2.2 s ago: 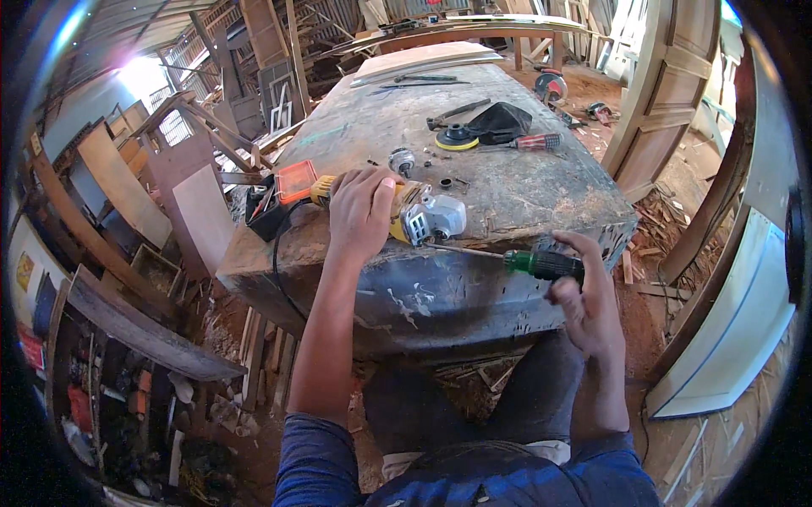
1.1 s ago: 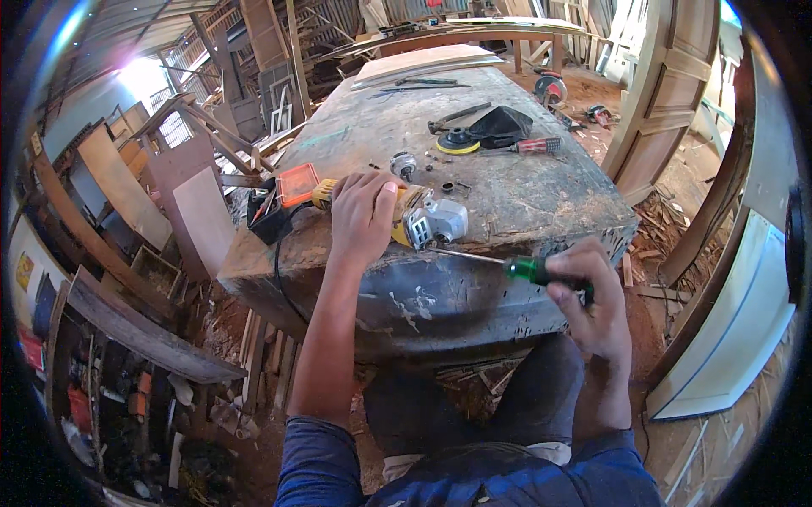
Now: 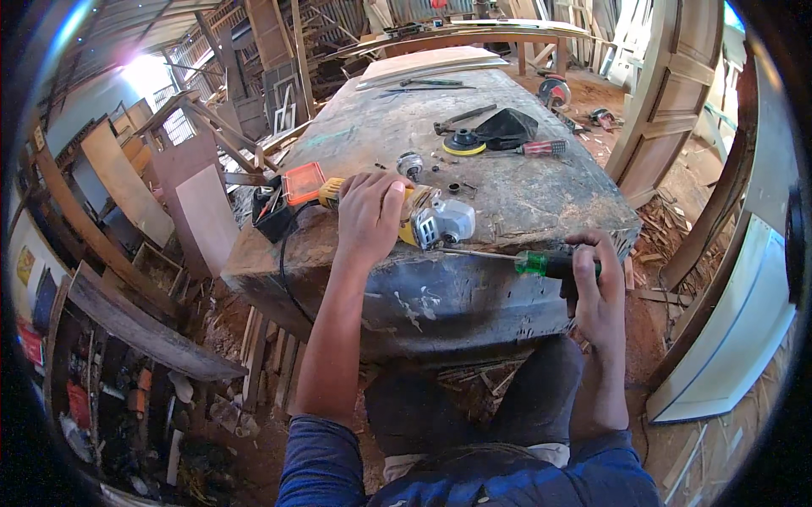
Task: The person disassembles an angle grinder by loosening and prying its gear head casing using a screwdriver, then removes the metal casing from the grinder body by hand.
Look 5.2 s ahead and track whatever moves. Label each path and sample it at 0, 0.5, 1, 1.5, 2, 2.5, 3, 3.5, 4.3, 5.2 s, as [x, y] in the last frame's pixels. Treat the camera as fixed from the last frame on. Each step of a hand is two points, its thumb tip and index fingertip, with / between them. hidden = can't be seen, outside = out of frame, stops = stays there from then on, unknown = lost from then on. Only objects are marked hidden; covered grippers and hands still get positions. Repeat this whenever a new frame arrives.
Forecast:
yellow angle grinder body: [377, 203] [376, 198] [376, 198] [376, 198] [392, 203] [388, 222] [407, 196] [400, 198] [390, 196] [386, 200]
green and black screwdriver: [534, 262] [540, 267] [574, 269] [613, 280] [594, 287] [583, 287] [558, 244] [547, 240] [550, 239] [553, 235]
silver metal gear head casing: [444, 222] [447, 222] [447, 222] [447, 222] [409, 229] [393, 252] [430, 229] [432, 230] [448, 232] [450, 230]
small metal screw: hidden hidden [446, 250] [468, 231] [491, 212] stops
left hand: [395, 181]/[403, 186] [421, 254]/[427, 243] [434, 252]/[438, 246] [484, 184]/[483, 174] [375, 179]/[388, 193] [369, 218]/[385, 207] [400, 197]/[405, 191] [400, 200]/[404, 194] [408, 199]/[413, 193] [408, 197]/[414, 193]
right hand: [562, 264]/[574, 240] [554, 277]/[573, 231] [594, 286]/[599, 265] [640, 291]/[641, 275] [620, 296]/[617, 282] [611, 295]/[608, 280] [583, 261]/[585, 244] [572, 256]/[574, 239] [554, 259]/[544, 222] [573, 251]/[581, 235]

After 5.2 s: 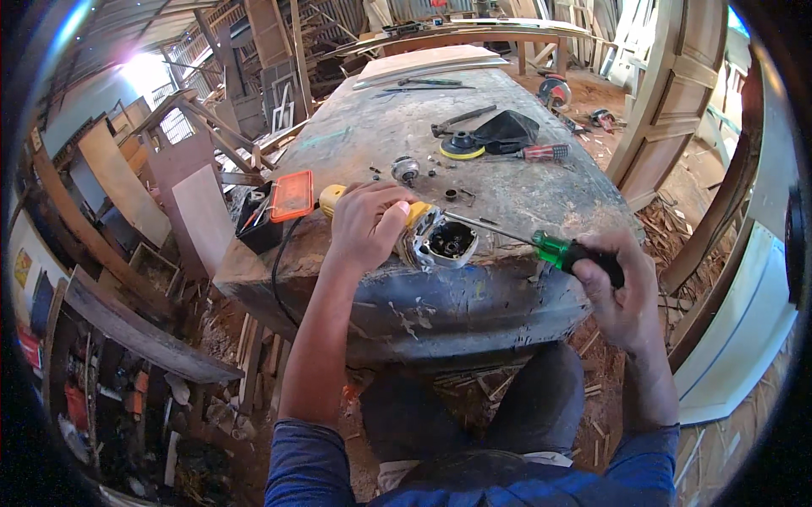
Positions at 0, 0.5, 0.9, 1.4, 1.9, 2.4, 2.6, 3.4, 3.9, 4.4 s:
green and black screwdriver: [554, 250] [552, 249] [556, 246] [556, 240] [557, 235] [561, 234] [561, 230] [567, 229] [560, 225] [566, 230]
left hand: [403, 206]/[409, 201] [404, 206]/[408, 199] [403, 205]/[409, 201] [405, 204]/[411, 201] [423, 276]/[423, 190] [422, 276]/[426, 193] stops
right hand: [574, 268]/[583, 250] [574, 277]/[584, 244] [572, 286]/[593, 230] [578, 270]/[595, 224] [588, 249]/[603, 203] [585, 252]/[601, 210] [587, 253]/[598, 211] [589, 246]/[601, 206] [588, 242]/[605, 189] [588, 235]/[601, 196]

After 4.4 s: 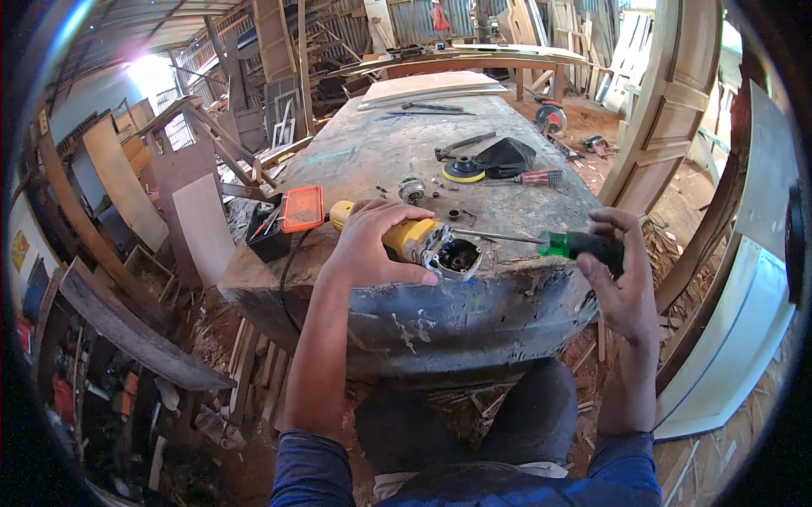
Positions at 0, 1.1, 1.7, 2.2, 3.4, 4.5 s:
green and black screwdriver: [558, 245] [561, 253] [563, 235] [563, 231] [566, 208] [523, 216]
silver metal gear head casing: [454, 256] [460, 259] [462, 261] [455, 262] [455, 263] [472, 245]
right hand: [578, 248]/[591, 214] [584, 261]/[603, 218] [585, 238]/[600, 193] [578, 237]/[593, 201] [576, 226]/[587, 209] [469, 269]/[476, 221]

